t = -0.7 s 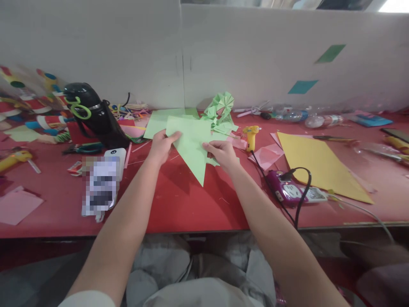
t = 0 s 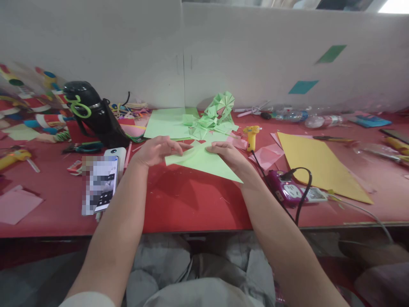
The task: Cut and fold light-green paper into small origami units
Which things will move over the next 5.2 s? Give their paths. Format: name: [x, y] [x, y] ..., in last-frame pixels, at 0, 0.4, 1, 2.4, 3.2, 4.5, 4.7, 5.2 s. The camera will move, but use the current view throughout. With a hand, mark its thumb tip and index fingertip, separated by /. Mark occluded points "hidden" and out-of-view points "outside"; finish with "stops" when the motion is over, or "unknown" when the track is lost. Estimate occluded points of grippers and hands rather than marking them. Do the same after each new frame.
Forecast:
light-green paper sheet: [203, 160] [199, 166] [198, 134] [203, 147] [203, 147] [208, 147] [208, 144] [211, 140]
left hand: [174, 139]/[180, 154] [196, 158]/[198, 152] [191, 139]/[185, 138] [201, 139]/[197, 137] [201, 139]/[197, 136] [205, 141]/[202, 138] [205, 142]/[203, 139] [206, 143]/[206, 138]
right hand: [206, 150]/[210, 151] [204, 151]/[203, 151] [225, 126]/[213, 136] [209, 138]/[208, 135] [209, 138]/[207, 135] [214, 134]/[213, 139] [216, 134]/[214, 137] [217, 133]/[213, 135]

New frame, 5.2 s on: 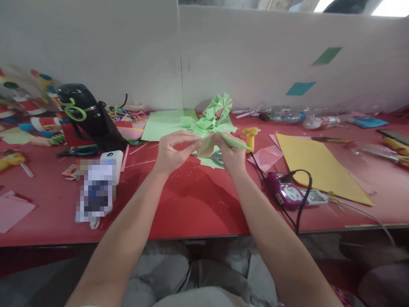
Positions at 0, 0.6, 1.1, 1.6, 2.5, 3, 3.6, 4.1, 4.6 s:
light-green paper sheet: [208, 142] [206, 139] [205, 140] [204, 149] [203, 151] [205, 151] [208, 147] [211, 142] [215, 139]
left hand: [204, 146]/[203, 141] [201, 144]/[198, 138] [197, 140]/[195, 137] [199, 140]/[192, 139] [199, 138]/[194, 140] [199, 138]/[195, 143] [205, 143]/[199, 152] [205, 143]/[196, 156] [203, 147]/[199, 148]
right hand: [215, 135]/[211, 137] [211, 137]/[208, 133] [210, 139]/[206, 135] [210, 137]/[209, 136] [208, 139]/[207, 138] [210, 137]/[211, 136] [215, 134]/[215, 135] [224, 131]/[221, 133] [229, 130]/[230, 131]

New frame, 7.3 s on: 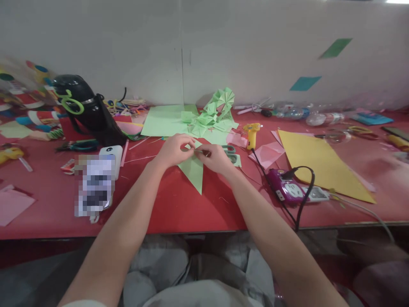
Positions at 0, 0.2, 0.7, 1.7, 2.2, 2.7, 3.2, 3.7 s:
light-green paper sheet: [193, 169] [195, 169] [197, 157] [196, 177] [177, 150] [184, 145] [193, 142] [198, 144]
left hand: [193, 150]/[194, 151] [192, 151]/[193, 151] [174, 145]/[175, 146] [200, 144]/[192, 152] [163, 124]/[155, 136] unknown
right hand: [197, 154]/[194, 156] [197, 153]/[193, 156] [203, 147]/[200, 152] [199, 152]/[201, 157] [201, 158]/[205, 163] [191, 156]/[196, 141] [200, 144]/[203, 135] unknown

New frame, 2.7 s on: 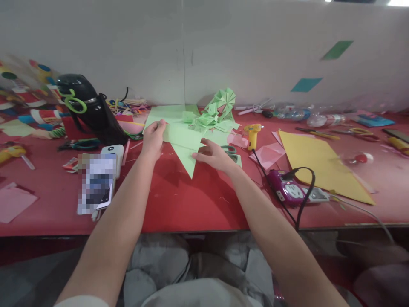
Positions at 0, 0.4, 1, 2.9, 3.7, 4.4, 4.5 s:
light-green paper sheet: [185, 144] [194, 141] [200, 143] [195, 158] [193, 156] [193, 174] [193, 174]
right hand: [193, 155]/[197, 141] [202, 144]/[204, 134] unknown

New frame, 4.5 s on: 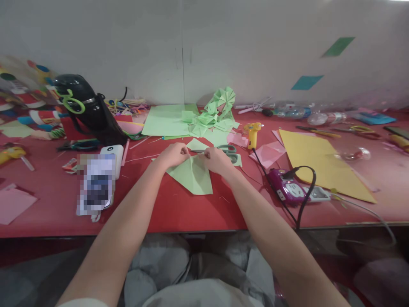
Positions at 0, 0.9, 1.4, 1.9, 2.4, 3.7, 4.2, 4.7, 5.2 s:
light-green paper sheet: [193, 174] [192, 171] [191, 168] [191, 168] [191, 169] [189, 163] [186, 156] [187, 156] [185, 153]
left hand: [190, 156]/[187, 157] [189, 156]/[187, 156] [188, 150]/[185, 152] [187, 158]/[184, 159] [187, 158]/[184, 158] [181, 160]/[182, 159] [182, 153]/[181, 153] [184, 162]/[182, 160] [184, 157]/[182, 156]

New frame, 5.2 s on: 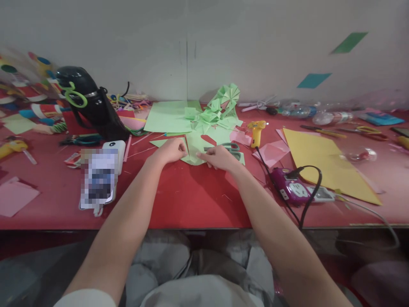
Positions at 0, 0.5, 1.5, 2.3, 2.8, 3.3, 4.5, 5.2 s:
light-green paper sheet: [187, 150] [187, 149] [180, 146] [182, 151] [182, 149] [182, 148] [195, 127] [197, 126]
light-green paper strip: hidden hidden [197, 147] [201, 139] [218, 132] [220, 135] hidden hidden
left hand: [187, 155]/[184, 154] [187, 158]/[184, 155] [190, 162]/[185, 155] [191, 142]/[189, 143] [177, 147]/[175, 137] [178, 147]/[179, 139] [204, 136]/[202, 131] [182, 132]/[180, 128]
right hand: [197, 155]/[209, 164] [202, 157]/[209, 162] [199, 158]/[209, 166] [202, 147]/[208, 152] [223, 134]/[230, 130] [240, 128]/[246, 117] [201, 141]/[209, 148] [209, 141]/[208, 136]

